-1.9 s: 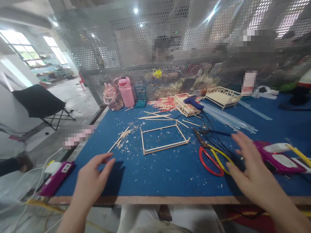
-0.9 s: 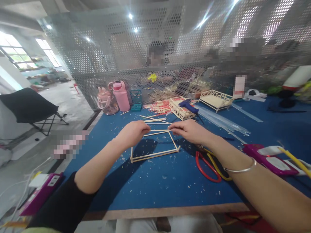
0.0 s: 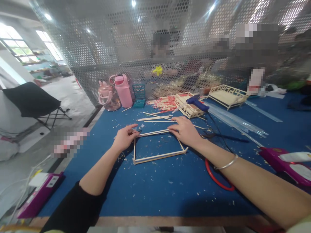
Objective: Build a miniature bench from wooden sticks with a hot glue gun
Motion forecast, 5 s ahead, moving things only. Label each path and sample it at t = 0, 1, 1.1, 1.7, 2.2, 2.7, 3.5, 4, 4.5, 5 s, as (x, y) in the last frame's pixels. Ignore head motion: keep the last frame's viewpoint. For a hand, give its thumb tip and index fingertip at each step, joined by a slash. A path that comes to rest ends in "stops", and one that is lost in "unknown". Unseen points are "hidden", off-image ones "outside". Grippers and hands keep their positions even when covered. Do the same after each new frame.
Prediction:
rectangular wooden stick frame: (157, 146) (158, 149) (159, 149) (158, 149) (158, 148) (160, 152) (156, 151) (164, 152) stops
thin wooden stick: (154, 133) (156, 136) (156, 136) (156, 135) (154, 133) (125, 167) (199, 130) (180, 107) (195, 148) (180, 190)
left hand: (139, 133)/(138, 126) (142, 138)/(143, 137) (143, 139)/(144, 139) (142, 141)/(142, 141) (141, 139)/(140, 142) (131, 172)/(127, 167) (132, 151)/(133, 144) (147, 173)/(150, 173) (151, 177)/(153, 177) (149, 183)/(151, 174)
right hand: (170, 129)/(167, 129) (183, 129)/(179, 130) (182, 127)/(180, 130) (185, 128)/(183, 130) (185, 130)/(183, 131) (186, 133)/(183, 128) (191, 146)/(192, 150) (180, 121)/(181, 123) (208, 172)/(201, 174) (217, 190)/(202, 185)

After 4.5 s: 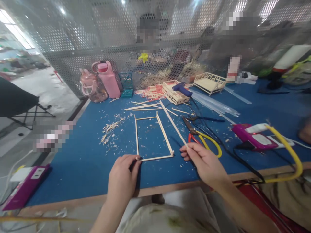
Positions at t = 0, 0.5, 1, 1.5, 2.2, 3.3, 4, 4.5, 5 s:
rectangular wooden stick frame: (152, 137) (152, 137) (152, 137) (152, 136) (147, 140) (142, 138) stops
thin wooden stick: (174, 126) (164, 163) (165, 159) (164, 158) (164, 150) (156, 137) (156, 139) (154, 141) (152, 143)
left hand: (139, 159)/(141, 159) (137, 165)/(139, 157) (140, 162)/(140, 161) (140, 160)/(140, 160) (134, 156)/(135, 159) (123, 150)/(129, 150) (123, 151)/(129, 149) (126, 150)/(130, 151) (128, 152)/(132, 153)
right hand: (187, 147)/(182, 151) (195, 161)/(183, 160) (193, 156)/(185, 156) (188, 155)/(183, 157) (197, 140)/(192, 142) (190, 125)/(185, 128) (190, 127)/(186, 130) (181, 131)/(176, 133) (175, 133)/(174, 136)

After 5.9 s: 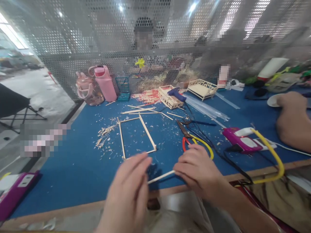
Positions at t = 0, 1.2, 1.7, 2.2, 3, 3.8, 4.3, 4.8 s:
thin wooden stick: (160, 177) (152, 153) (188, 174) (160, 148) (169, 153) (166, 163) (165, 168) (156, 168)
blue-handled cutting pliers: hidden (202, 107) (190, 148) (190, 155) (177, 159) (180, 163) (176, 138) (158, 117)
left hand: (142, 176)/(149, 163) (152, 159)/(153, 169) (183, 178)/(186, 196) (159, 152)/(162, 162) (165, 159)/(167, 178) (167, 159)/(169, 179) (167, 163)/(168, 178) (153, 170)/(161, 161)
right hand: (178, 167)/(175, 172) (209, 118)/(211, 119) (199, 180)/(181, 159) (204, 173)/(183, 149) (187, 173)/(173, 161) (187, 179)/(184, 180) (180, 144)/(177, 144) (151, 124)/(152, 118)

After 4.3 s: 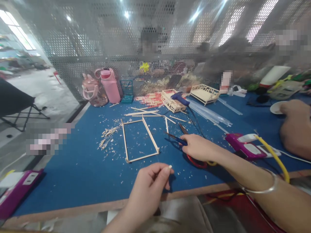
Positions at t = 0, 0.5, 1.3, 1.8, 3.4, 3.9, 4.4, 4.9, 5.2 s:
thin wooden stick: (169, 170) (159, 169) (145, 158) (146, 156) hidden (153, 161) (151, 159) (181, 189) (146, 152)
blue-handled cutting pliers: (179, 140) (161, 119) (166, 118) (166, 118) (166, 118) (166, 117) (180, 116) (188, 151) (189, 142)
left hand: (171, 165)/(172, 180) (157, 171)/(165, 163) (128, 165)/(122, 143) (133, 160)/(129, 144) unknown
right hand: (184, 147)/(180, 147) (154, 126)/(155, 120) (159, 154)/(162, 158) (159, 153)/(161, 156) (187, 140)/(190, 141) (169, 126)/(173, 125) (196, 124)/(203, 141) (170, 189)/(156, 162) (193, 179)/(169, 149)

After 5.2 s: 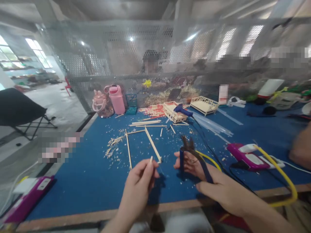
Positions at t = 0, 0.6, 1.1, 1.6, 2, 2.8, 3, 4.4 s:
thin wooden stick: (151, 161) (160, 167) (161, 168) (162, 169) (162, 171) (165, 171) (164, 171) (164, 175)
blue-handled cutting pliers: (190, 152) (172, 167) (172, 168) (173, 168) (173, 169) (173, 171) (173, 171) (173, 139)
left hand: (156, 163)/(160, 170) (164, 167)/(166, 180) (166, 169)/(168, 185) (166, 171)/(169, 187) (164, 172)/(168, 186) (164, 175)/(170, 186) (164, 175)/(170, 183) (167, 173)/(170, 175)
right hand: (195, 189)/(172, 159) (192, 187)/(171, 161) (191, 190)/(171, 162) (192, 190)/(170, 162) (182, 184)/(169, 167) (188, 191)/(172, 165) (188, 188)/(173, 165) (177, 146)/(179, 137)

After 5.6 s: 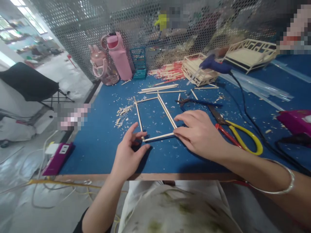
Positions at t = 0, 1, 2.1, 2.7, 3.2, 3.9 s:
left hand: (148, 144)/(138, 123) (145, 138)/(138, 124) (145, 136)/(138, 125) (146, 136)/(139, 124) (145, 137)/(138, 124) (144, 138)/(140, 126)
right hand: (175, 131)/(175, 135) (178, 133)/(178, 131) (208, 125)/(208, 94) (206, 131)/(209, 98) (189, 130)/(187, 121) (175, 135)/(175, 134)

